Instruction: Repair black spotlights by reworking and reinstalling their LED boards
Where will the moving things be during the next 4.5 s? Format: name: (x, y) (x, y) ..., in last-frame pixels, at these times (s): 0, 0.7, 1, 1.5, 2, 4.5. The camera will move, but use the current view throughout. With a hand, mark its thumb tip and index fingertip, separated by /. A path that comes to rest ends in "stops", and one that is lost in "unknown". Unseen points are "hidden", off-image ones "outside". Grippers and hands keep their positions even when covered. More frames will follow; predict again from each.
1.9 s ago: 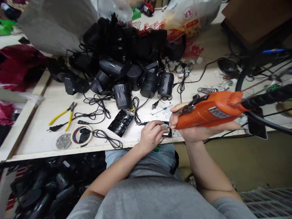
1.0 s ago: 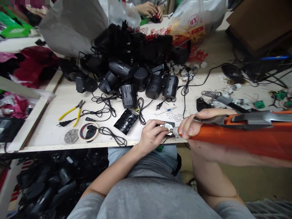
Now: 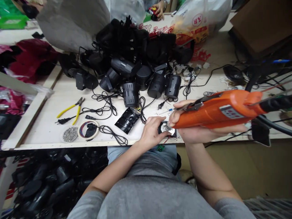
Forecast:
orange electric screwdriver: (217, 111) (198, 109) (252, 118) (221, 126) (218, 124) (250, 128)
white LED board with motor: (167, 128) (165, 128) (169, 129) (168, 129) (163, 119) (167, 128)
small green circuit board: (161, 148) (161, 148) (161, 148) (161, 148) (166, 142) (160, 148)
left hand: (171, 133)/(167, 121) (169, 132)/(166, 125) (170, 130)/(170, 123) (166, 130)/(165, 128) (164, 121)/(163, 115) (169, 130)/(170, 125)
right hand: (252, 130)/(177, 107) (220, 124)/(167, 110) outside/(211, 110) (248, 146)/(188, 117) (246, 146)/(186, 116) outside/(208, 116)

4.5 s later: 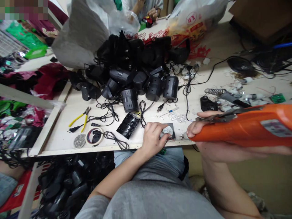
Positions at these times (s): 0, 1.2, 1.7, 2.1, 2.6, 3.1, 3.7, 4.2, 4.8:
orange electric screwdriver: (244, 127) (223, 126) (217, 129) (216, 130) (214, 145) (211, 141) (197, 135) (181, 126) (178, 125)
left hand: (169, 133)/(169, 127) (169, 133)/(168, 125) (169, 133)/(167, 125) stops
right hand: outside/(201, 116) (258, 142)/(190, 111) (252, 153)/(189, 116) (247, 153)/(186, 118) (221, 154)/(193, 128) (188, 135)/(180, 122) (192, 137)/(191, 122) (163, 127)/(161, 117) (163, 127)/(161, 116)

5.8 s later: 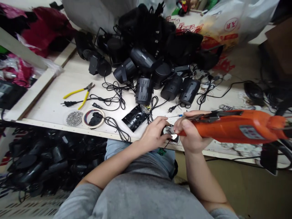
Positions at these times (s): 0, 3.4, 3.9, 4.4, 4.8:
orange electric screwdriver: hidden hidden (246, 161) (268, 161) outside
left hand: (171, 134)/(172, 127) (184, 136)/(193, 119) (175, 135)/(175, 128) (173, 135)/(179, 127) (177, 131)/(175, 133)

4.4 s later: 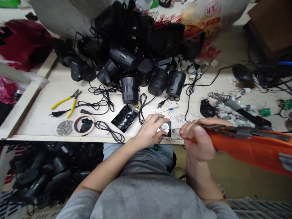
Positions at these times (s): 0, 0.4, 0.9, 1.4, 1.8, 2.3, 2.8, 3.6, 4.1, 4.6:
orange electric screwdriver: (242, 145) (272, 164) (283, 183) (282, 181) (278, 177) (271, 166) (265, 157) hidden hidden (225, 159)
left hand: (164, 130)/(169, 122) (167, 126)/(166, 128) (167, 127)/(166, 126) (169, 127)/(165, 127) (168, 129)/(166, 129) (167, 126)/(166, 130) (162, 131)/(168, 127) (159, 156)/(157, 156) (58, 126)/(62, 126) (63, 126)/(61, 129)
right hand: (195, 127)/(204, 122) (212, 138)/(224, 134) (216, 149)/(225, 144) (212, 147)/(218, 142) (209, 145)/(215, 140) unknown

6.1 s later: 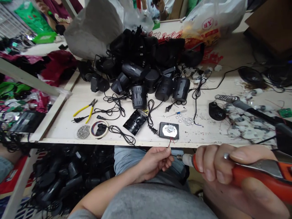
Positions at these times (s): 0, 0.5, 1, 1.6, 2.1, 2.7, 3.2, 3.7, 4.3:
orange electric screwdriver: (255, 173) hidden hidden (234, 115) (209, 103) (227, 109) (203, 107) (184, 100) (230, 112)
left hand: (174, 147)/(172, 159) (165, 139)/(165, 130) (173, 131)/(175, 126) (172, 132)/(175, 126) (170, 132)/(174, 129) (169, 132)/(168, 120) (169, 133)/(168, 122) (171, 133)/(166, 126) (171, 131)/(171, 127)

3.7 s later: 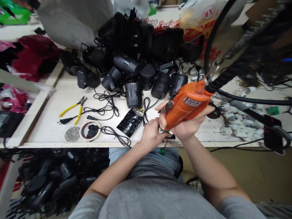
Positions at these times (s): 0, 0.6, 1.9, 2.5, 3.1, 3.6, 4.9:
orange electric screwdriver: (186, 105) (234, 118) (216, 116) (214, 114) (227, 89) hidden (195, 102)
white LED board with motor: (163, 130) (170, 130) (149, 130) (151, 129) (150, 128) (158, 135) (166, 136)
small green circuit board: (163, 151) (163, 151) (164, 141) (164, 141) (163, 140) (167, 148) (163, 155)
left hand: (168, 133)/(163, 126) (167, 132)/(168, 127) (147, 131)/(149, 121) (149, 129)/(151, 121) (148, 129)/(150, 119) (155, 135)/(157, 124) (93, 133)/(88, 134)
right hand: (229, 106)/(156, 109) (263, 133)/(191, 111) (262, 134)/(186, 111) (257, 129)/(186, 110) (260, 89)/(207, 88) unknown

